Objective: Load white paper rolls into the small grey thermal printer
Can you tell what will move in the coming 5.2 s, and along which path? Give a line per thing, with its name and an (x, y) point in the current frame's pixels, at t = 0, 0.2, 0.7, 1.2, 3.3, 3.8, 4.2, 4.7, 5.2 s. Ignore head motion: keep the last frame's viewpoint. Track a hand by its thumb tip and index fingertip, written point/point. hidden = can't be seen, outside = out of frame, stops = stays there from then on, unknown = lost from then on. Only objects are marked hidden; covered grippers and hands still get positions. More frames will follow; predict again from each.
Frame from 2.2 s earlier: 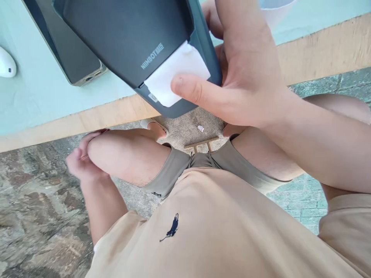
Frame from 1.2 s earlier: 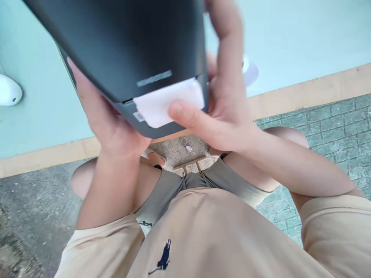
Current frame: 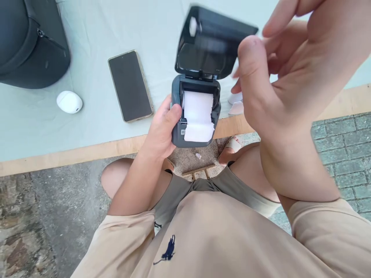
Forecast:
small grey thermal printer: (196, 107) (195, 104) (191, 104) (188, 100) (191, 99) (184, 100) (184, 98) (191, 99) (184, 104)
thin white paper roll with wide black core: (198, 108) (196, 107) (195, 109) (208, 94) hidden (271, 63) stops
thick white paper roll with narrow core: (235, 102) hidden hidden hidden (221, 91) (184, 108) (185, 106) (192, 109) hidden
left hand: (176, 98)/(192, 95) (177, 98)/(191, 89) (179, 98)/(191, 93) (172, 94)/(188, 92) (167, 91)/(190, 89) (167, 100)/(180, 93) (185, 115)/(179, 90) (191, 125)/(182, 93) (170, 106)/(175, 88)
right hand: (257, 41)/(244, 48) (210, 95)/(208, 96) (205, 103)/(203, 105) (215, 111)/(198, 81) (214, 113)/(219, 62) (196, 120)/(189, 118) (196, 115)/(194, 101) (208, 77)/(198, 63) (195, 115)/(187, 73)

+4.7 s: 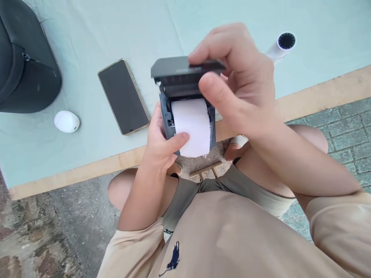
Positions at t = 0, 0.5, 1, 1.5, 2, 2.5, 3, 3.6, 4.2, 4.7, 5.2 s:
small grey thermal printer: (187, 107) (180, 114) (183, 118) (181, 116) (189, 111) (196, 112) (189, 113) (184, 107) (184, 108) (186, 109) (190, 109)
thin white paper roll with wide black core: (280, 48) (280, 48) (280, 48) (280, 48) (280, 48) (280, 48) (280, 48) (280, 48) (280, 48) (300, 28) (202, 106)
thick white paper roll with narrow core: (190, 116) hidden hidden hidden (191, 121) (198, 118) (259, 62) (265, 56) (231, 81) stops
left hand: (191, 134)/(177, 99) (164, 120)/(169, 96) (169, 118)/(168, 95) (146, 106)/(171, 103) (167, 112)/(180, 100) (184, 120)/(187, 101) (173, 119)/(180, 101) (162, 108)/(177, 106) (163, 110)/(177, 114) (164, 109)/(178, 110) (178, 111)/(182, 97)
right hand: (202, 83)/(189, 68) (193, 126)/(179, 79) (197, 124)/(184, 90) (198, 134)/(178, 88) (214, 96)/(214, 68) (204, 110)/(198, 109) (248, 79)/(236, 53) (249, 69)/(259, 38) (279, 55)/outside (284, 48)/outside (211, 108)/(198, 110)

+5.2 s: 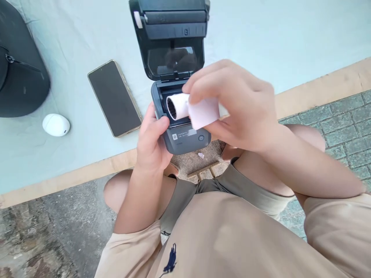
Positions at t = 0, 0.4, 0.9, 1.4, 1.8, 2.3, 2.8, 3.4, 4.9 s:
small grey thermal printer: (180, 110) (176, 107) (178, 110) (178, 109) (181, 119) (183, 122) (176, 118) stops
thin white paper roll with wide black core: (188, 107) (178, 113) (181, 116) (182, 117) hidden hidden hidden hidden (310, 31)
left hand: (168, 112)/(172, 97) (163, 110)/(170, 99) (181, 126)/(165, 93) (183, 139)/(168, 96) (166, 133)/(166, 96) (177, 122)/(176, 97) (144, 104)/(170, 105) (149, 102)/(170, 103) (144, 112)/(169, 112)
right hand: (200, 108)/(187, 111) (188, 124)/(186, 128) unknown

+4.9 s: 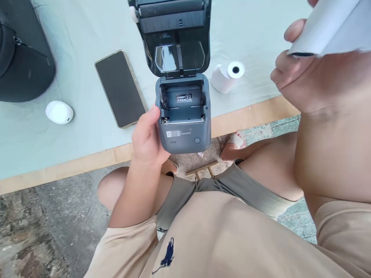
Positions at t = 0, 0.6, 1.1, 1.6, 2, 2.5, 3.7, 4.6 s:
thin white paper roll with wide black core: (322, 27) (281, 47) stops
thick white paper roll with narrow core: (230, 76) (230, 76) (227, 82) (222, 92) (192, 99) (200, 94) (194, 127) hidden
left hand: (151, 101)/(177, 102) (150, 101)/(174, 103) (164, 96)/(185, 90) (167, 97)/(185, 92) (172, 101)/(183, 92) (174, 103)/(185, 92) (188, 124)/(178, 92) (150, 97)/(169, 85)
right hand: outside/(256, 29) (278, 57)/(309, 2) unknown

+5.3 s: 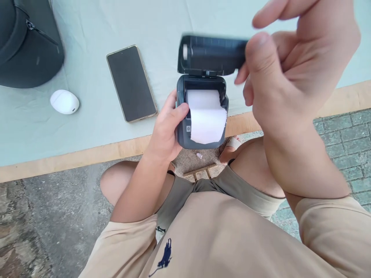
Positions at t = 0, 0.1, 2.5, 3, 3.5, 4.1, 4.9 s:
small grey thermal printer: (202, 104) (202, 105) (202, 103) (198, 104) (205, 104) (205, 114) (203, 109)
thin white paper roll with wide black core: hidden hidden (251, 75) (199, 108) (206, 112) hidden hidden
thick white paper roll with narrow core: (204, 104) (203, 105) hidden hidden (248, 78) stops
left hand: (185, 99)/(193, 86) (186, 101)/(193, 89) (189, 99)/(196, 87) (188, 102)/(190, 83) (205, 124)/(193, 82) (198, 116)/(202, 94) (170, 89)/(194, 89)
right hand: (253, 39)/(249, 41) (231, 64)/(232, 66) (231, 106)/(250, 49) (208, 117)/(199, 120) (246, 87)/outside (204, 132)/(203, 93) (213, 122)/(207, 84)

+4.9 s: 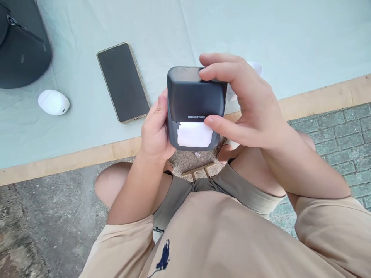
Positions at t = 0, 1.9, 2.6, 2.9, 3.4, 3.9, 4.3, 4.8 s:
small grey thermal printer: (196, 107) (195, 100) (196, 95) (195, 96) (197, 100) stops
thin white paper roll with wide black core: hidden (354, 7) (279, 34) stops
thick white paper roll with narrow core: (254, 69) (254, 69) (254, 69) (236, 70) (223, 75) (203, 82) (198, 105) (199, 105)
left hand: (161, 88)/(187, 88) (176, 92)/(190, 81) (177, 89)/(188, 78) (177, 90)/(186, 77) (183, 94)/(186, 79) (184, 96)/(186, 79) (192, 102)/(188, 80) (198, 111)/(183, 79)
right hand: (206, 121)/(198, 82) outside (276, 61)/(304, 5) (226, 86)/(229, 61) unknown

